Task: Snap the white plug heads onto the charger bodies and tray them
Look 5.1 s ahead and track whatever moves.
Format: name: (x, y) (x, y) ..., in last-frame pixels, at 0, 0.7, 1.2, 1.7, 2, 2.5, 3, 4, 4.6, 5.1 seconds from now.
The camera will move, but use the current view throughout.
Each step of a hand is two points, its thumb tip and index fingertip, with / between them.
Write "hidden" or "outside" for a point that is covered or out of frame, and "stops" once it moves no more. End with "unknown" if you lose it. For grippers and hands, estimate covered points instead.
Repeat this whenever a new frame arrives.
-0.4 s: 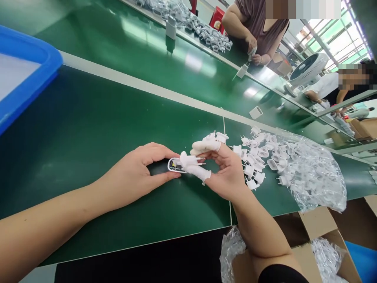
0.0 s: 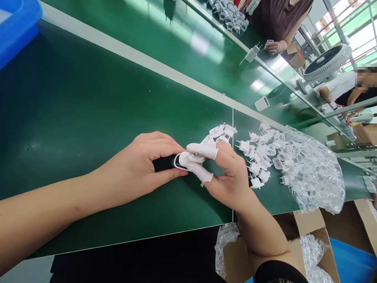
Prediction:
white charger body: (180, 162) (171, 162) (166, 161) (161, 164) (174, 167) (185, 91) (168, 27) outside outside hidden
white two-pin plug head: (186, 160) (161, 161) (150, 159) hidden hidden (181, 75) (168, 14) outside hidden hidden
white charger body: (262, 104) (262, 104) (262, 104) (262, 104) (262, 104) (262, 104) (262, 104) (175, 145) (184, 154) (189, 151)
white two-pin plug head: hidden hidden hidden hidden hidden hidden (215, 137) (202, 149) (180, 155) (181, 155)
left hand: (189, 169)/(190, 164) (187, 165)/(189, 164) (184, 167)/(190, 163) (184, 168)/(190, 164) (188, 168)/(189, 161) (189, 95)/(176, 89) (186, 38)/(164, 16) (192, 166)/(190, 146) (184, 162)/(188, 159) (187, 161)/(190, 158)
right hand: (191, 160)/(185, 152) (188, 163)/(178, 158) (187, 161)/(179, 158) (189, 160)/(181, 161) (191, 159)/(185, 163) (208, 136)/(214, 119) (206, 137)/(208, 135) (202, 152)/(202, 144) (189, 153)/(179, 149) (190, 149)/(189, 156)

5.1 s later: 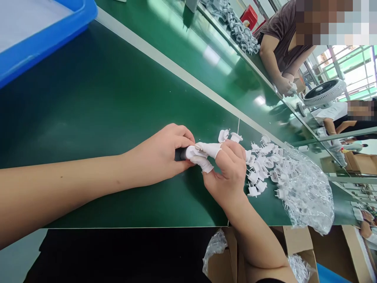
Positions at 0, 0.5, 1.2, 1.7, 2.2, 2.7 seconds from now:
white charger body: (189, 153) (189, 153) (188, 153) (191, 153) (196, 161) (198, 160)
white two-pin plug head: (193, 153) (191, 153) (192, 154) (195, 155) (208, 183) (217, 156)
left hand: (196, 160)/(197, 157) (197, 161)/(195, 158) (196, 161)/(195, 158) (197, 160)/(195, 156) (188, 158)/(215, 155) (206, 171)/(211, 160)
right hand: (201, 149)/(200, 154) (201, 149)/(198, 153) (201, 151)/(195, 152) (196, 153)/(204, 135) (210, 166)/(212, 160) (207, 169)/(218, 157)

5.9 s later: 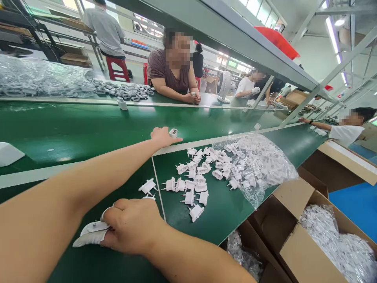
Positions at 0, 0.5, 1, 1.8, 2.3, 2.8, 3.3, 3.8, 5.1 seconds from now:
white charger body: (173, 133) (83, 154) (74, 250) (83, 248) (82, 248) (79, 250) (65, 256) outside outside
white two-pin plug head: hidden (84, 206) outside outside outside outside outside outside hidden
left hand: (180, 133)/(171, 132) (116, 146)/(110, 141) (102, 250)/(109, 224) (94, 249)/(104, 239) (90, 251)/(103, 239) (90, 252)/(103, 239) (86, 254)/(103, 238) (30, 279)/(61, 251) (9, 268)/(32, 262)
right hand: (87, 238)/(106, 225) (105, 188)/(114, 190) (89, 228)/(84, 223) (79, 243)/(54, 251) (79, 242)/(56, 251) (83, 241)/(65, 250) (86, 240)/(76, 235) (55, 269)/(20, 276) (50, 276)/(55, 242)

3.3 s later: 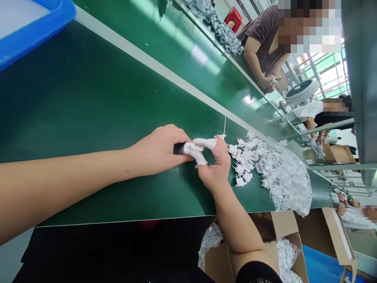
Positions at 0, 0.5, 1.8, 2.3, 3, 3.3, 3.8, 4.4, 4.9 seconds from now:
white charger body: (187, 149) (201, 155) (202, 150) (199, 153) (209, 148) (210, 146) (209, 144) (203, 104) (196, 62)
white two-pin plug head: (190, 148) (208, 166) (207, 132) (199, 136) (200, 140) (200, 146) (205, 143) (204, 93) (199, 50)
left hand: (193, 157)/(191, 153) (185, 150)/(206, 147) (207, 139)/(192, 141) (199, 135)/(191, 153) (204, 152)/(208, 142) (203, 158)/(212, 135) (201, 154)/(204, 136) (195, 100)/(186, 98) (187, 55)/(178, 54)
right hand: (194, 148)/(194, 141) (203, 156)/(206, 148) (196, 157)/(202, 138) (196, 160)/(204, 143) (200, 157)/(216, 142) (203, 156)/(223, 147) (197, 152)/(208, 138) (214, 142)/(213, 133) (215, 138)/(212, 124)

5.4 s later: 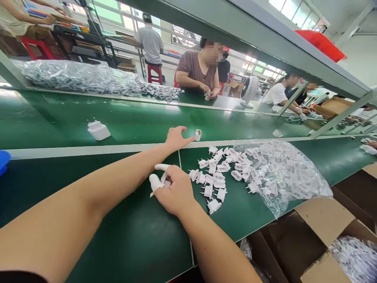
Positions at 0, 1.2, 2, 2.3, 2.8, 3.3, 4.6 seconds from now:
white charger body: (198, 134) (118, 211) (123, 210) (127, 210) (133, 209) (136, 205) (145, 204)
white two-pin plug head: (163, 182) (166, 192) (164, 198) (166, 197) (169, 196) (169, 192) (178, 204)
left hand: (192, 136)/(186, 131) (132, 215)/(137, 203) (129, 215)/(135, 212) (130, 217)/(136, 210) (130, 216)/(138, 209) (130, 216)/(136, 210) (94, 233)/(113, 192)
right hand: (150, 178)/(153, 167) (114, 226)/(128, 193) (121, 207)/(109, 204) (121, 208)/(106, 207) (125, 208)/(115, 211) (126, 206)/(117, 203) (122, 213)/(123, 204)

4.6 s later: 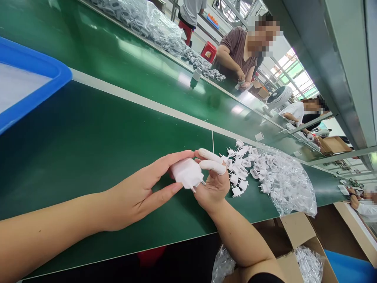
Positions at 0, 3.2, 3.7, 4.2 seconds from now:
white charger body: (186, 171) (153, 83) stops
white two-pin plug head: (193, 180) (155, 76) stops
left hand: (178, 182)/(191, 153) (174, 134)/(165, 129) (170, 127)/(169, 130) (173, 128)/(170, 132)
right hand: (187, 173)/(200, 166) (146, 191)/(153, 188) (183, 217)/(186, 216) (199, 214)/(202, 211)

